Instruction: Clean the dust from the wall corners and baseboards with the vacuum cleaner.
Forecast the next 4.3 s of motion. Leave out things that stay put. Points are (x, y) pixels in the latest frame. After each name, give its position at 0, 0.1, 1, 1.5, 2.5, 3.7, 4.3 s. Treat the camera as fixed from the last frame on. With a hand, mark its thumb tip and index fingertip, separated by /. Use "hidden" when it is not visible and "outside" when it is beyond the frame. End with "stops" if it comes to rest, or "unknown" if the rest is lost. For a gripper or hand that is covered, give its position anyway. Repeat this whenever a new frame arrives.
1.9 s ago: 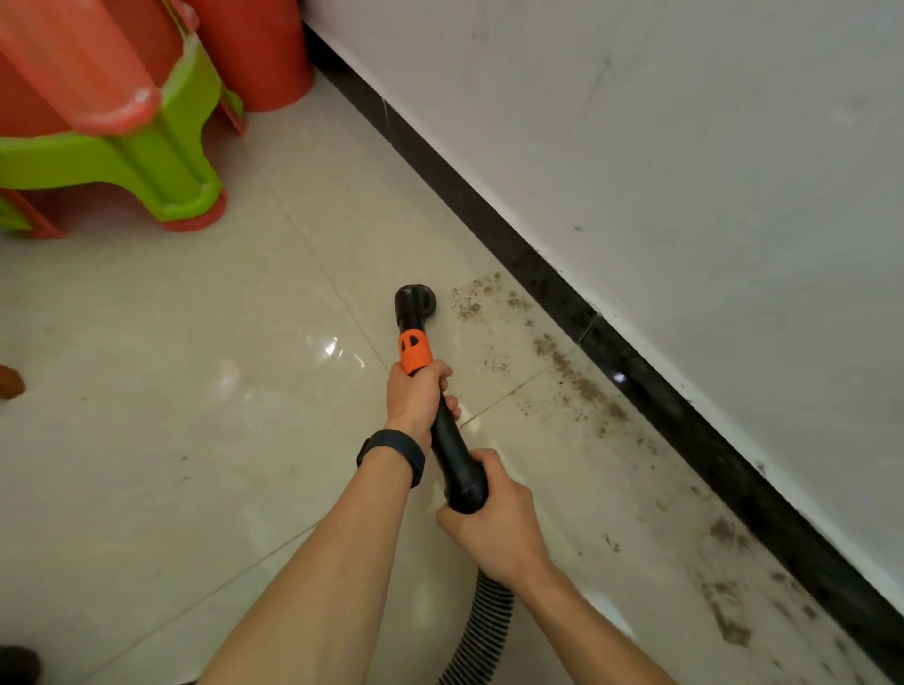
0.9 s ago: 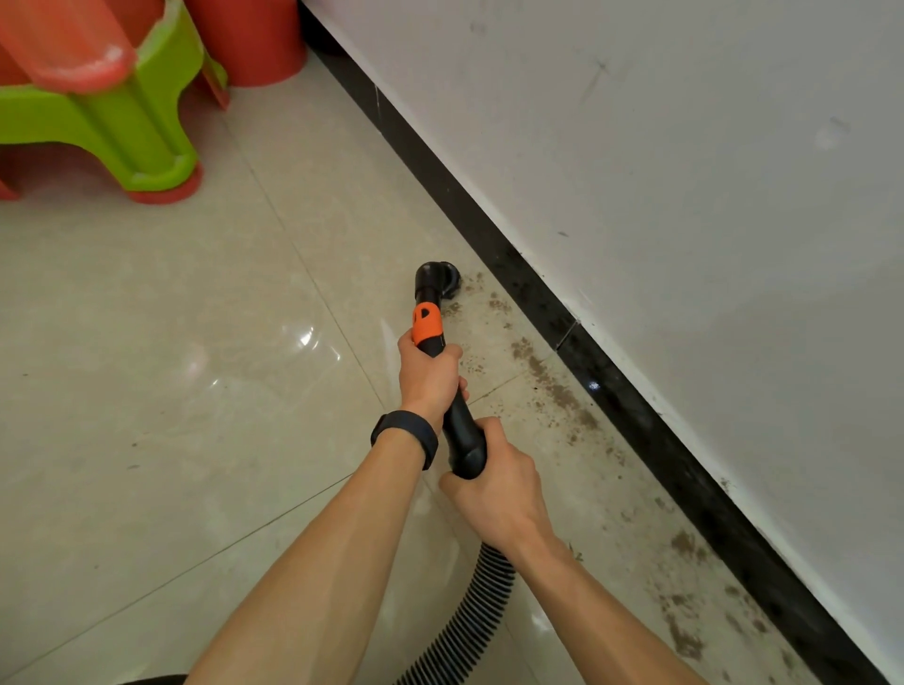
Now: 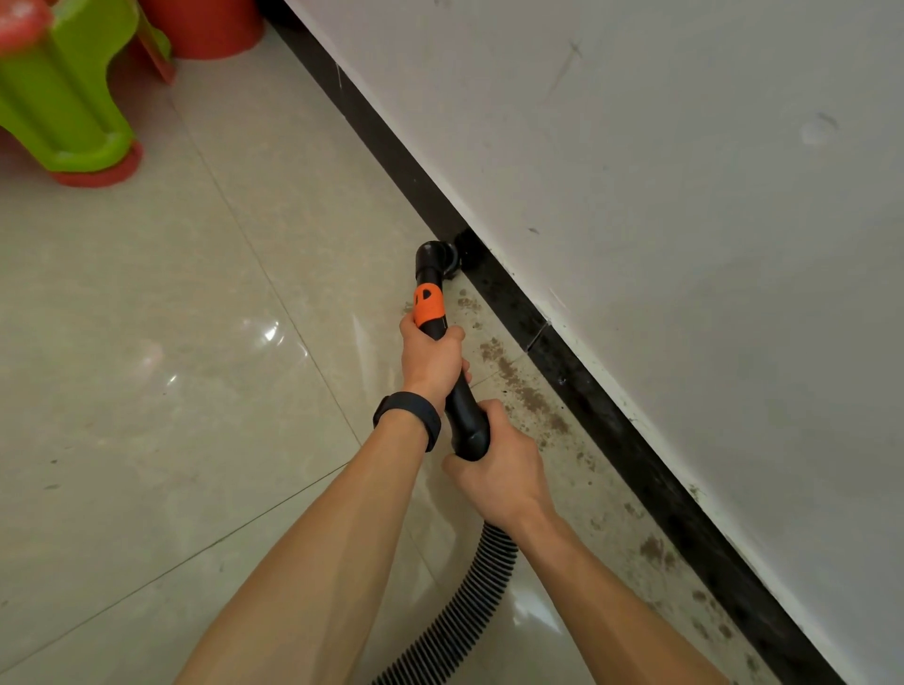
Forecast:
black and orange vacuum wand with brush nozzle and hose: (431, 311) (432, 310) (321, 383) (366, 388) (409, 352) (369, 363) (362, 409)
left hand: (456, 334)/(429, 315) (459, 334)/(431, 315) (357, 407)/(331, 377) (399, 418)/(374, 392) (437, 379)/(412, 356) (395, 391)/(374, 367) (394, 440)/(367, 407)
right hand: (453, 461)/(466, 429) (458, 459)/(470, 427) (350, 572)/(362, 522) (396, 572)/(411, 524) (437, 519)/(451, 477) (391, 537)/(406, 494) (378, 605)/(401, 558)

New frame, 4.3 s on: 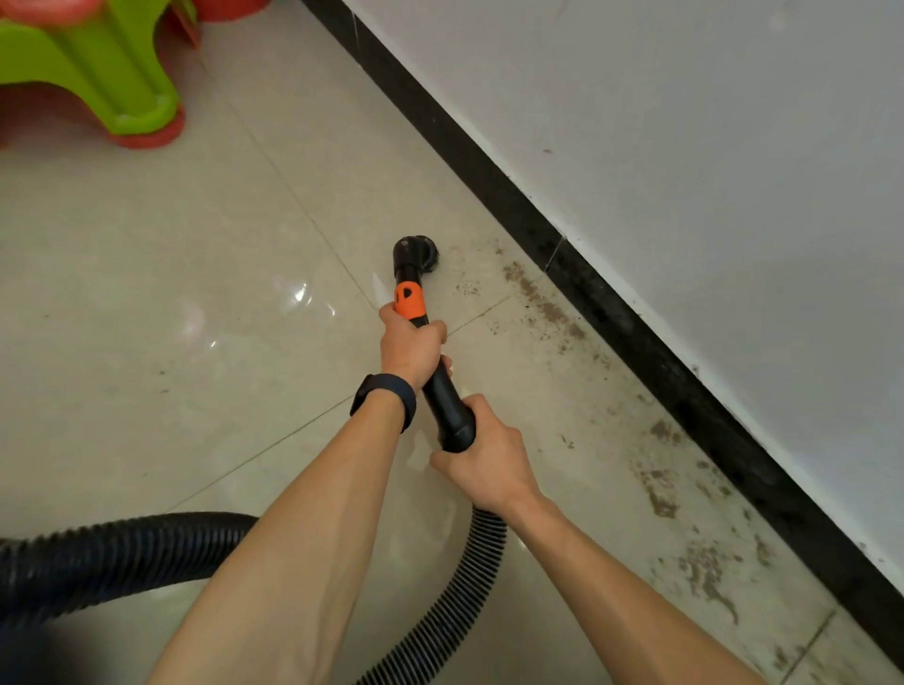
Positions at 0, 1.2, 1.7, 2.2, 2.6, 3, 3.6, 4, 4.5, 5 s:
black and orange vacuum wand with brush nozzle and hose: (411, 308) (464, 283) (486, 280) (486, 283) (407, 329) (407, 352) (440, 349) (455, 336) (476, 323) (500, 314)
left hand: (438, 335)/(412, 311) (487, 314)/(462, 286) (507, 312)/(485, 283) (506, 315)/(485, 287) (430, 361)/(409, 332) (434, 383)/(410, 352) (462, 381)/(442, 350) (479, 367)/(456, 338) (498, 354)/(477, 327) (521, 345)/(500, 318)
right hand: (437, 455)/(452, 422) (482, 417)/(496, 386) (499, 416)/(512, 386) (497, 422)/(512, 390) (423, 482)/(438, 446) (431, 511)/(443, 471) (456, 507)/(471, 470) (471, 492)/(483, 455) (490, 473)/(504, 443) (510, 459)/(525, 429)

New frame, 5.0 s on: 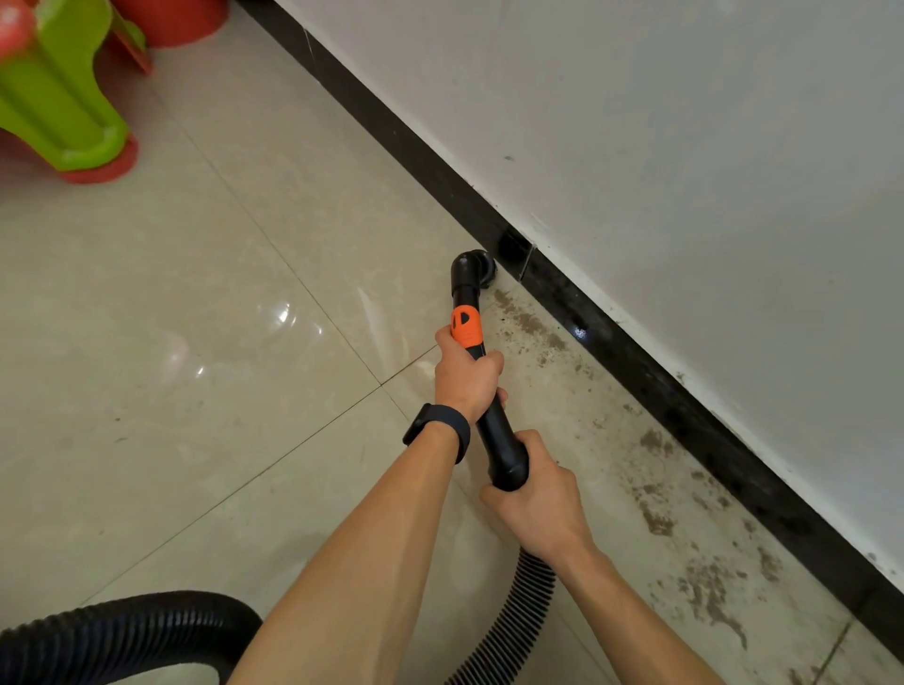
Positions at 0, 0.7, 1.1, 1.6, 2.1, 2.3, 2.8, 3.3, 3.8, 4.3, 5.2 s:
black and orange vacuum wand with brush nozzle and hose: (469, 333) (417, 324) (366, 375) (432, 399) (443, 390) (454, 380) (474, 357) (488, 349) (458, 348) (426, 424) (466, 405)
left hand: (493, 364)/(470, 337) (444, 353)/(419, 327) (398, 408)/(371, 377) (466, 416)/(438, 384) (472, 397)/(433, 375) (482, 399)/(442, 374) (497, 373)/(467, 352) (510, 367)/(486, 344) (484, 368)/(456, 348) (459, 449)/(429, 420) (493, 423)/(465, 402)
right hand: (488, 489)/(502, 455) (444, 482)/(457, 446) (394, 551)/(406, 508) (473, 598)/(484, 551) (479, 580)/(490, 540) (487, 554)/(498, 512) (503, 519)/(515, 479) (508, 504)/(523, 469) (479, 514)/(491, 474) (449, 616)/(461, 570) (492, 586)/(507, 542)

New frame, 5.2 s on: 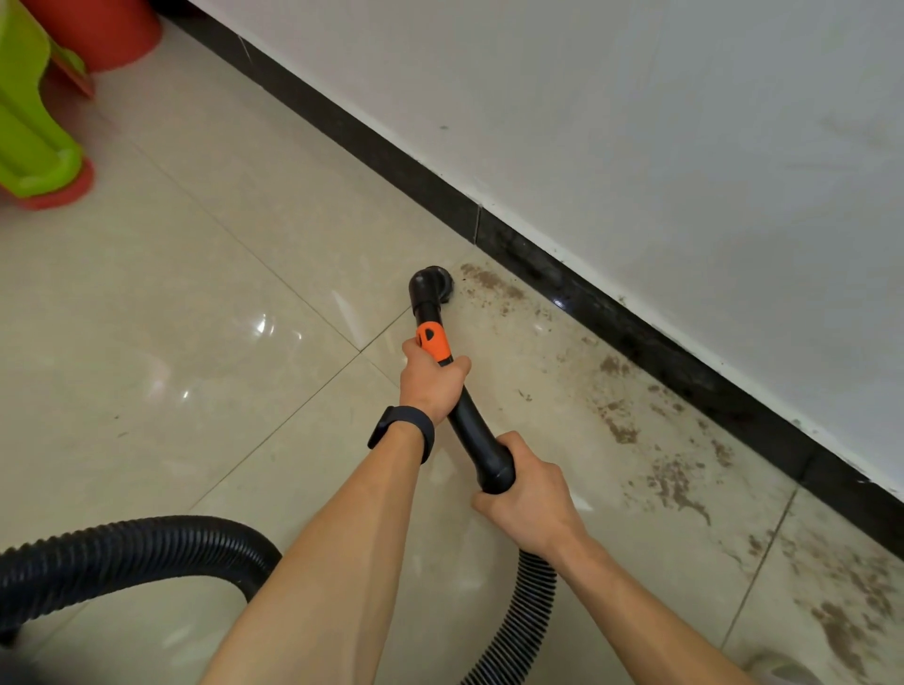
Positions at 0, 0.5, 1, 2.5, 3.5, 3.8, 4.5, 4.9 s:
black and orange vacuum wand with brush nozzle and hose: (435, 347) (446, 330) (457, 315) (422, 363) (446, 400) (454, 388) (454, 346) (463, 335)
left hand: (462, 361)/(435, 348) (472, 344)/(444, 331) (482, 332)/(455, 319) (449, 390)/(419, 367) (473, 429)/(448, 402) (480, 418)/(455, 392) (481, 371)/(456, 350) (490, 359)/(466, 338)
right hand: (479, 496)/(487, 458) (485, 476)/(495, 440) (496, 455)/(505, 421) (456, 522)/(465, 488) (474, 574)/(487, 532) (481, 559)/(492, 518) (483, 499)/(494, 467) (495, 484)/(502, 452)

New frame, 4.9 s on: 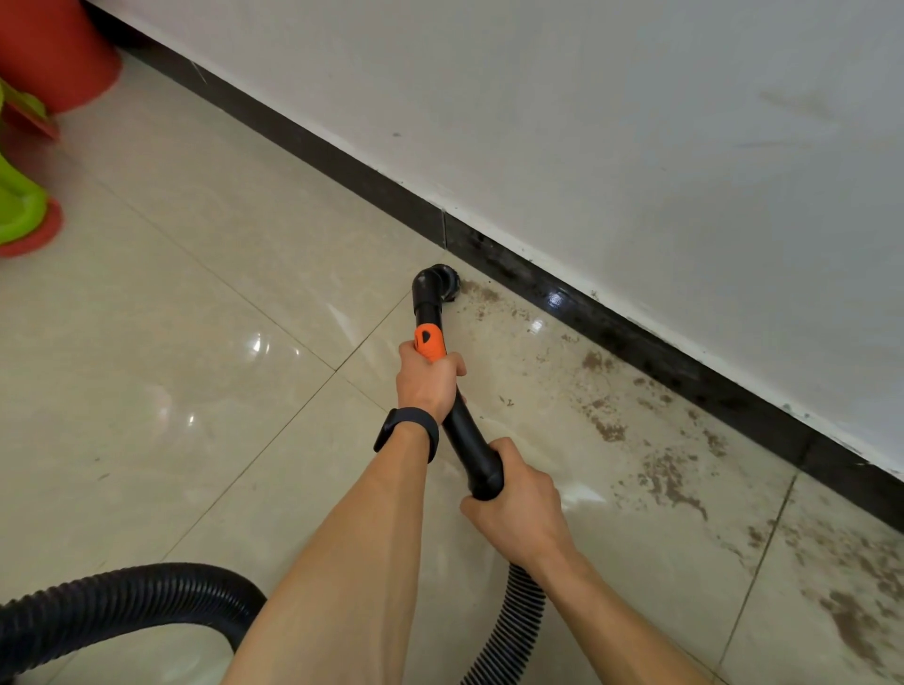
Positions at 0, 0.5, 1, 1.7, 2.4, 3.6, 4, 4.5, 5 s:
black and orange vacuum wand with brush nozzle and hose: (431, 347) (450, 336) (443, 337) (423, 398) (442, 366) (468, 348) (422, 393) (442, 413) (455, 391)
left hand: (461, 369)/(436, 349) (479, 358)/(455, 339) (473, 360)/(446, 342) (451, 420)/(428, 400) (474, 390)/(448, 368) (495, 373)/(471, 354) (454, 416)/(429, 393) (469, 436)/(447, 414) (481, 415)/(458, 393)
right hand: (473, 499)/(479, 465) (489, 486)/(497, 452) (480, 492)/(488, 458) (464, 570)/(473, 529) (481, 529)/(489, 493) (499, 508)/(508, 472) (455, 562)/(467, 525) (470, 588)/(481, 550) (482, 560)/(493, 523)

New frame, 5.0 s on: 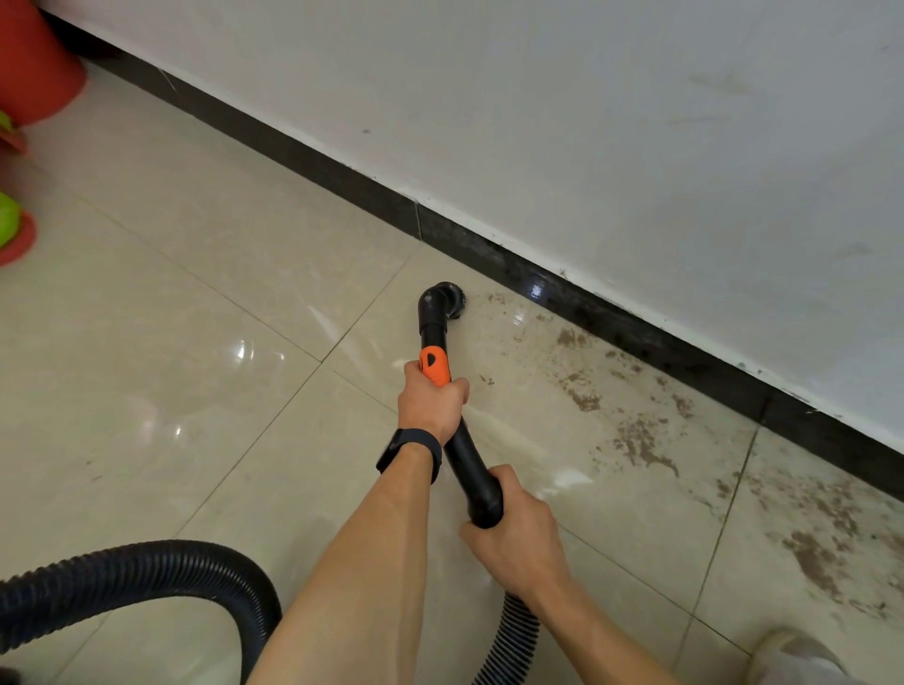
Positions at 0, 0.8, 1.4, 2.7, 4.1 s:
black and orange vacuum wand with brush nozzle and hose: (436, 370) (469, 356) (475, 352) (426, 506) (450, 401)
left hand: (463, 391)/(440, 373) (494, 377)/(471, 359) (496, 374)/(476, 359) (465, 537)/(429, 525) (467, 402)/(436, 372)
right hand: (471, 524)/(479, 490) (497, 510)/(507, 474) (488, 509)/(500, 475) (445, 663)/(457, 632) (469, 527)/(486, 517)

